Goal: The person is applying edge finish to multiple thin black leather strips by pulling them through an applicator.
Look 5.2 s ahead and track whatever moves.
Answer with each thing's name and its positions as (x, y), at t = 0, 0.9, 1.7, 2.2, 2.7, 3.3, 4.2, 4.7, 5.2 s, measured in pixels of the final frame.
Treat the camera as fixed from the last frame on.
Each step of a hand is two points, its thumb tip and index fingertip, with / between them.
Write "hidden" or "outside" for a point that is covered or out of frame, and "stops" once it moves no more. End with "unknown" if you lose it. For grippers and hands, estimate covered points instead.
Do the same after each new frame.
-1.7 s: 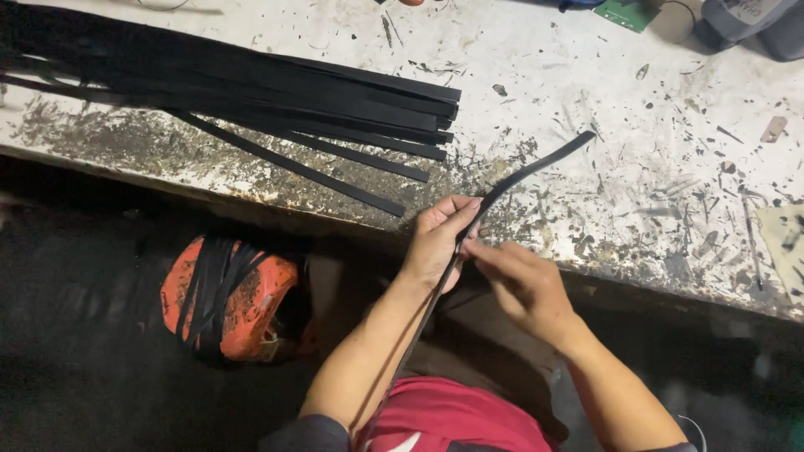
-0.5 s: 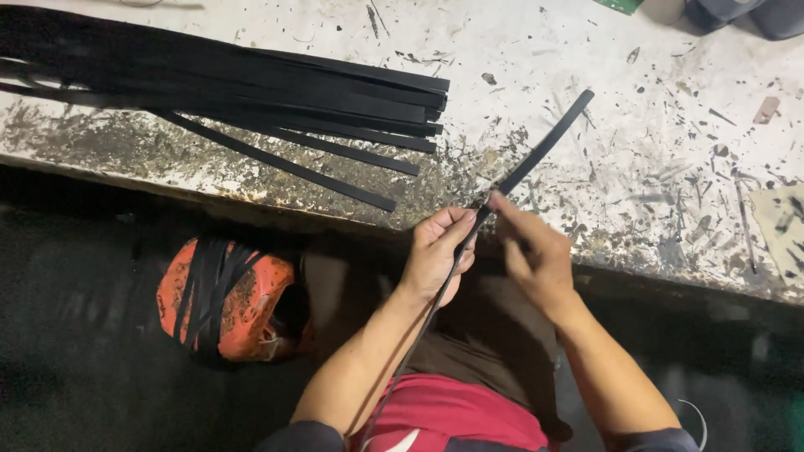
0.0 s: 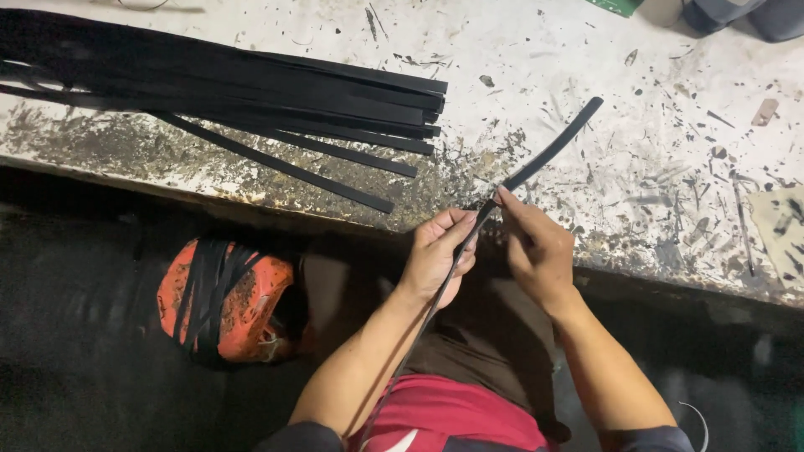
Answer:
thin black leather strip: (466, 241) (473, 237) (472, 244) (469, 247) (471, 245) (472, 247) (478, 243) (481, 239) (486, 233)
small brown applicator pad: (499, 190) (507, 163) (504, 195) (479, 215) (505, 171) (496, 200) (492, 200) (486, 215) (522, 168)
left hand: (474, 218)/(476, 224) (477, 219)/(480, 223) (475, 226)/(484, 224) (476, 229)/(485, 225) (477, 225)/(485, 220) (475, 230)/(483, 230) stops
right hand: (502, 234)/(487, 203) (510, 186)/(500, 166) (514, 233)/(500, 203) (492, 235)/(481, 206) (511, 196)/(500, 179) (501, 237)/(482, 210) (501, 230)/(490, 204) (498, 231)/(492, 202) (519, 197)/(513, 167)

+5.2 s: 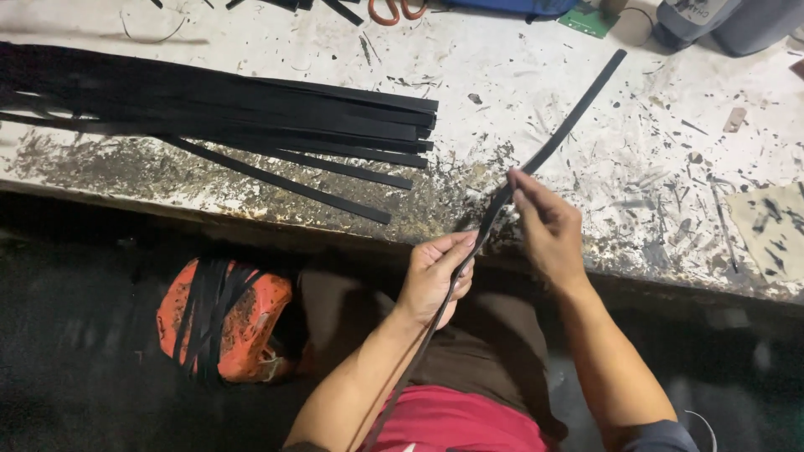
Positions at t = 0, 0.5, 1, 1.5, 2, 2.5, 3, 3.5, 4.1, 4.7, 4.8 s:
thin black leather strip: (481, 236) (482, 225) (487, 230) (484, 224) (490, 218) (481, 215) (488, 206) (486, 206) (492, 194) (488, 188) (486, 186)
small brown applicator pad: (513, 173) (468, 231) (494, 199) (477, 204) (501, 185) (482, 201) (476, 218) (485, 202) (468, 220) (472, 219) (458, 238)
left hand: (473, 237)/(483, 231) (473, 228)/(483, 223) (483, 226)/(493, 222) (471, 236)/(481, 227) (475, 238)/(485, 230) (472, 234)/(482, 228) (474, 230)/(483, 221) (469, 232)/(478, 219) (475, 224)/(488, 212) (467, 234)/(476, 210) (468, 233)/(477, 211)
right hand: (511, 200)/(504, 172) (481, 257)/(468, 234) (501, 214)/(486, 201) (487, 235)/(474, 208) (508, 216)/(492, 193) (493, 230)/(476, 203) (484, 239)/(467, 218) (488, 220)/(479, 207) (479, 223)/(468, 212) (485, 242)/(469, 220) (486, 246)/(466, 223)

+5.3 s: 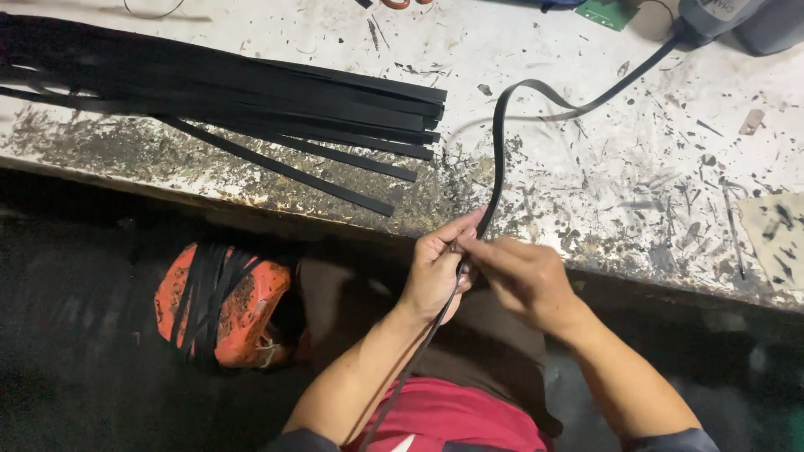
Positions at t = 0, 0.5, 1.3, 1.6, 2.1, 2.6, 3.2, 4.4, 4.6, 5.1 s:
thin black leather strip: (499, 178) (522, 156) (498, 175) (482, 174) (513, 171) (526, 164) (519, 167) (546, 163) (548, 166) (525, 174)
small brown applicator pad: (461, 240) (503, 183) (484, 221) (492, 204) (485, 215) (474, 232) (495, 214) (496, 214) (470, 242) (491, 233)
right hand: (493, 252)/(469, 232) (508, 196)/(498, 183) (505, 248)/(480, 224) (511, 228)/(491, 208) (492, 228)/(481, 211) (499, 248)/(482, 227) (500, 238)/(482, 221) (501, 244)/(488, 227) (494, 261)/(477, 241) (503, 244)/(498, 239)

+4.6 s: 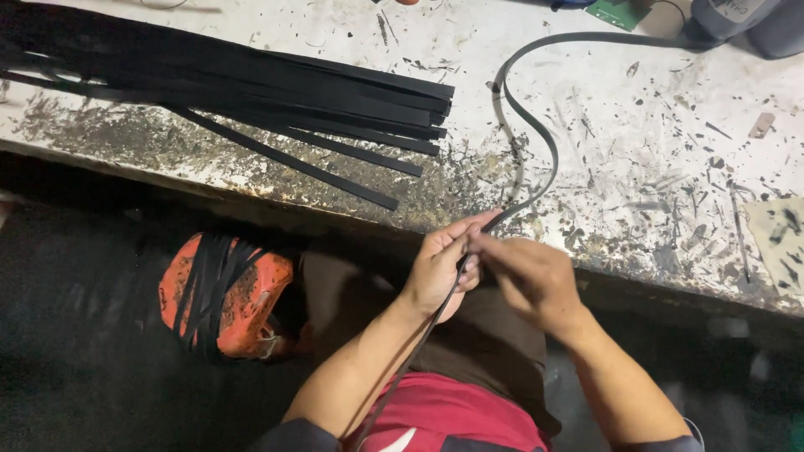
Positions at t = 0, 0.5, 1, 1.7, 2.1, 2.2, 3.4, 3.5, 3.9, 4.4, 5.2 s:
thin black leather strip: (554, 159) (530, 167) (522, 169) (518, 157) (507, 153) (510, 152) (523, 157) (533, 152) (539, 147) (536, 159) (542, 166)
small brown applicator pad: (474, 235) (494, 226) (491, 233) (493, 208) (489, 185) (490, 187) (488, 206) (502, 205) (499, 170) (449, 254) (460, 251)
left hand: (477, 227)/(495, 211) (486, 229)/(499, 213) (480, 223)/(490, 222) (470, 210)/(475, 193) (462, 224)/(468, 209) (457, 218)/(466, 207) (467, 214)/(480, 202) (468, 214)/(480, 195) (474, 228)/(481, 213) (463, 223)/(476, 214) (473, 224)/(485, 216)
right hand: (497, 254)/(480, 233) (506, 237)/(502, 232) (482, 256)/(498, 239) (502, 222)/(490, 200) (498, 205)/(486, 185) (497, 211)/(487, 192) (500, 230)/(483, 212) (507, 229)/(496, 208) (502, 195)/(489, 176) (469, 273)/(454, 254) (480, 265)/(464, 251)

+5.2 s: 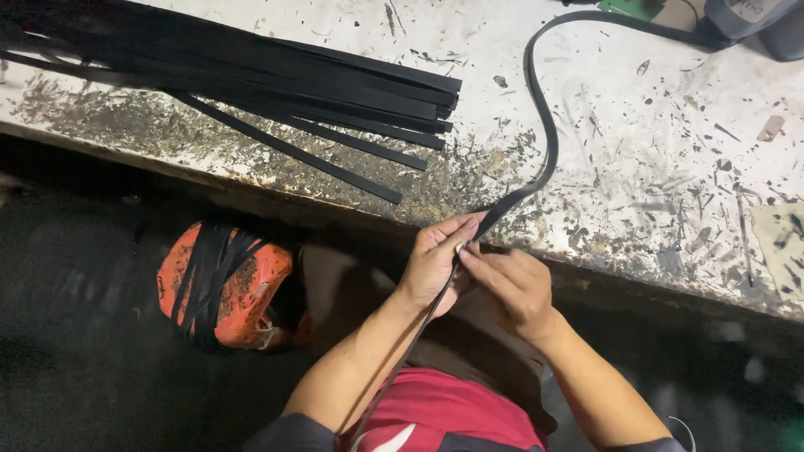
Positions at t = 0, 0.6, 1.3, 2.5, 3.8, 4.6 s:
thin black leather strip: (550, 166) (549, 167) (551, 172) (566, 176) (573, 161) (573, 167)
small brown applicator pad: (465, 249) (460, 249) (472, 238) (440, 276) (542, 176) (455, 270)
left hand: (478, 222)/(491, 214) (474, 215)/(485, 210) (480, 219)/(490, 214) (487, 223)/(493, 219) (485, 221)/(487, 236) (481, 213)/(484, 230)
right hand: (484, 263)/(469, 249) (479, 265)/(460, 252) (487, 256)/(470, 245) (464, 289)/(443, 271) (543, 202)/(531, 178) (476, 279)/(457, 264)

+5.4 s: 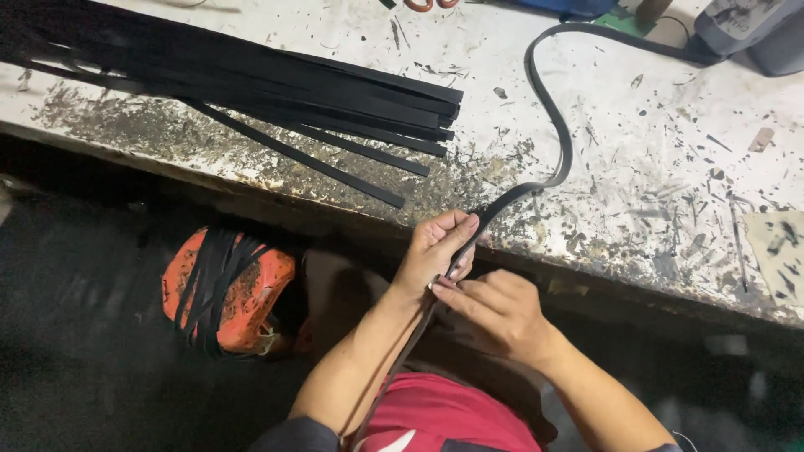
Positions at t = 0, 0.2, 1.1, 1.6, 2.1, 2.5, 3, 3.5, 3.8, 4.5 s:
thin black leather strip: (564, 168) (567, 167) (602, 168) (604, 166) (605, 151) (618, 151) (630, 151) stops
small brown applicator pad: (441, 282) (511, 211) (507, 208) (492, 216) (516, 180) (494, 217) (471, 243) (466, 239) (467, 241) (510, 198)
left hand: (474, 214)/(478, 231) (483, 221)/(483, 234) (474, 230)/(482, 245) (474, 230)/(479, 245) (472, 223)/(478, 235) (466, 224)/(478, 223) (475, 230)/(486, 231) stops
right hand: (467, 288)/(445, 275) (513, 237)/(496, 220) (503, 243)/(485, 226) (503, 240)/(487, 223) (521, 207)/(507, 182) (498, 237)/(487, 220) (489, 259)/(473, 243) (485, 255)/(471, 242) (490, 248)/(474, 238) (506, 228)/(487, 214)

